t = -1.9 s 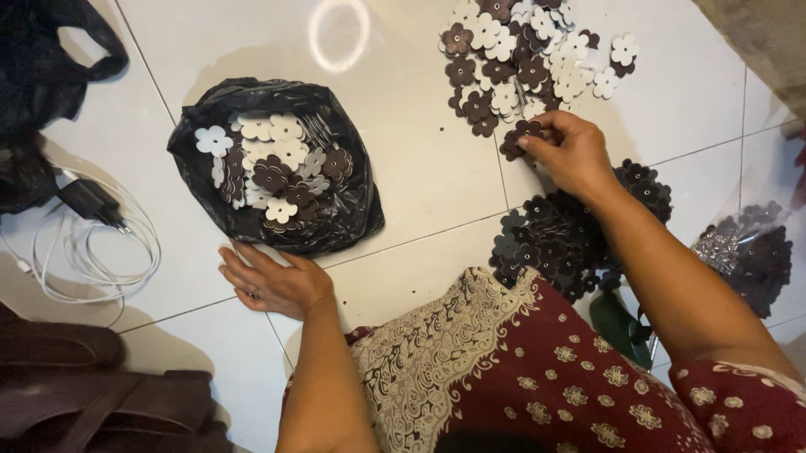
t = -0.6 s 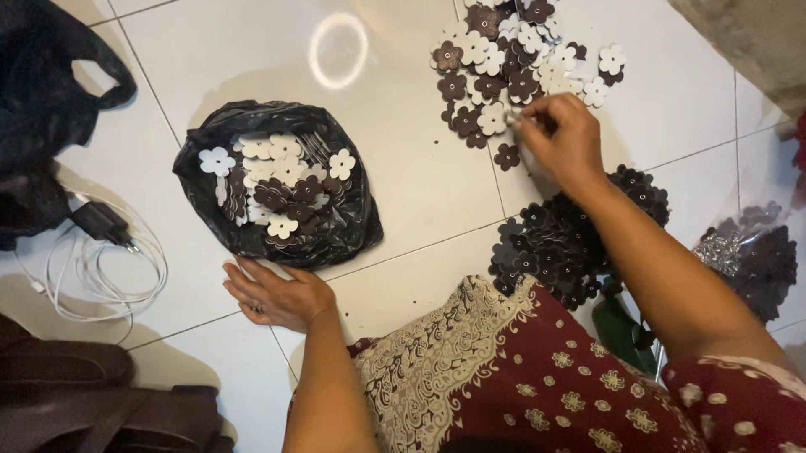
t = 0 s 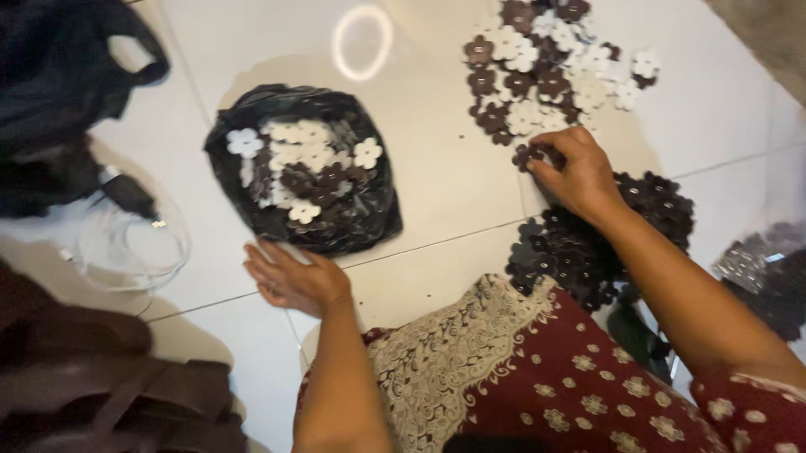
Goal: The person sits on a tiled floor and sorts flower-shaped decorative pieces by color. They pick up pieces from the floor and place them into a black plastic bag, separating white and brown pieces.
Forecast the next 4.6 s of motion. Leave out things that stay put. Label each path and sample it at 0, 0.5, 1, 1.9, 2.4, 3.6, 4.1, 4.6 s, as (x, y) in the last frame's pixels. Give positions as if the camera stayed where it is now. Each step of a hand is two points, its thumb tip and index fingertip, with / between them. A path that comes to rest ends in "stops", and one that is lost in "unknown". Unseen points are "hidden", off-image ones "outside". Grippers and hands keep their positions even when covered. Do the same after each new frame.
brown flower stack: (526, 157) (521, 165) (518, 174) hidden hidden hidden hidden hidden
brown and white flower stack: hidden hidden hidden (551, 85) (530, 104) (520, 114) (516, 129) (471, 151)
left hand: (299, 250)/(255, 238) (304, 246)/(260, 235) (313, 240)/(262, 232) (299, 243)/(255, 237) stops
right hand: (531, 167)/(535, 141) (521, 177)/(518, 153) (517, 185)/(512, 168) (536, 95)/(558, 69) (540, 109)/(530, 103) (504, 127)/(514, 98) (508, 140)/(522, 113) (483, 156)/(485, 141)

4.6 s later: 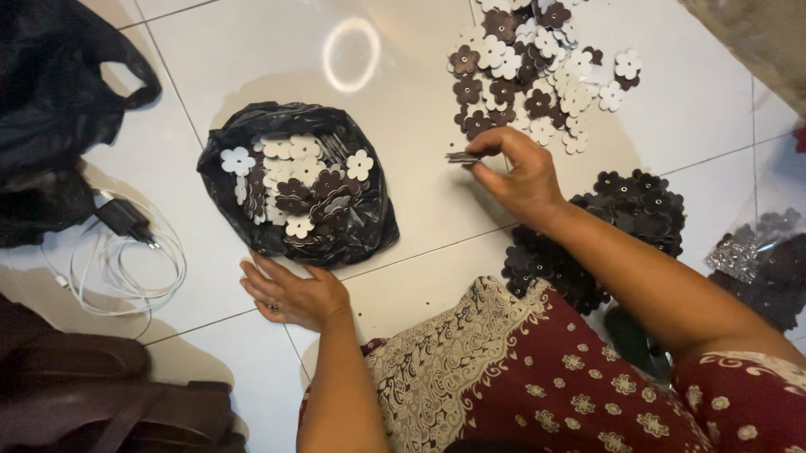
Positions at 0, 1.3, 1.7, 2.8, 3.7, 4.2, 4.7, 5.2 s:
brown and white flower stack: (463, 157) (319, 150) stops
brown flower stack: (477, 125) (490, 129) (483, 120) (491, 138) (537, 109) (530, 116) hidden hidden
white flower stack: hidden hidden hidden hidden hidden hidden (576, 99) (559, 107)
right hand: (474, 162)/(476, 147) (480, 141)/(485, 127) (473, 136)/(478, 107) (486, 152)/(497, 131) (520, 128)/(532, 106) (516, 131)/(533, 116) (422, 161)/(417, 129) (534, 120)/(563, 86)

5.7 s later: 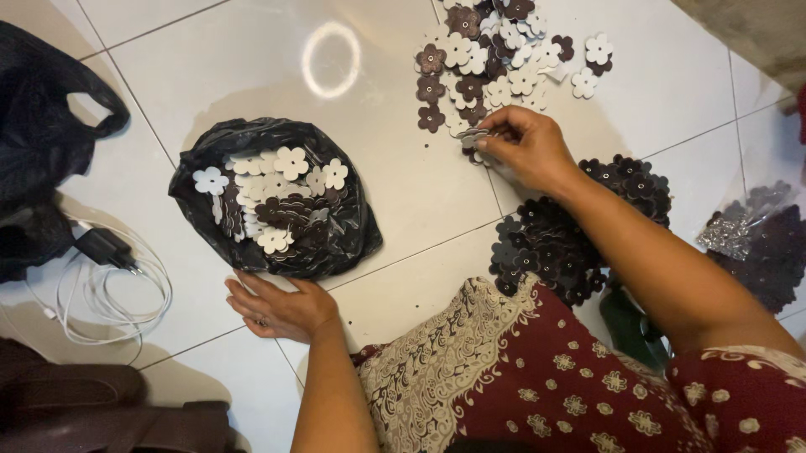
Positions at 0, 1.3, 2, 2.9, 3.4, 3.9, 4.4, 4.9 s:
white flower stack: (475, 135) (302, 198) (302, 198) hidden hidden hidden hidden hidden
white flower stack: hidden (516, 161) (446, 177) (297, 198) stops
brown and white flower stack: hidden hidden hidden (483, 146) (474, 150) (470, 163) (334, 196) (334, 196)
right hand: (481, 144)/(480, 130) (504, 170)/(514, 154) (442, 192)/(446, 171) (478, 157)/(489, 142) (475, 161)/(477, 154) (461, 176)/(467, 151) (400, 184)/(397, 150) (515, 103)/(546, 81)

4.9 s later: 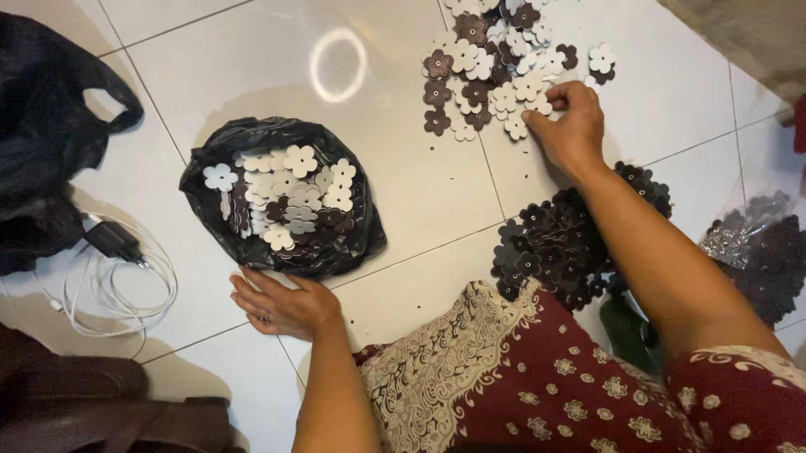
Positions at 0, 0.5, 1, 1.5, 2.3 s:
white flower stack: (539, 107) (518, 127) (504, 136) (357, 202) (317, 213)
white flower piece: (588, 91) (588, 91) (588, 91) (588, 91) (529, 100)
left hand: (286, 274)/(241, 268) (287, 273)/(243, 266) (297, 272)/(244, 263) (294, 268)/(242, 263) (304, 268)/(243, 262)
right hand: (519, 109)/(550, 88) (506, 139)/(522, 115) (488, 147)/(506, 128) (354, 232)/(356, 188) (511, 101)/(531, 83)

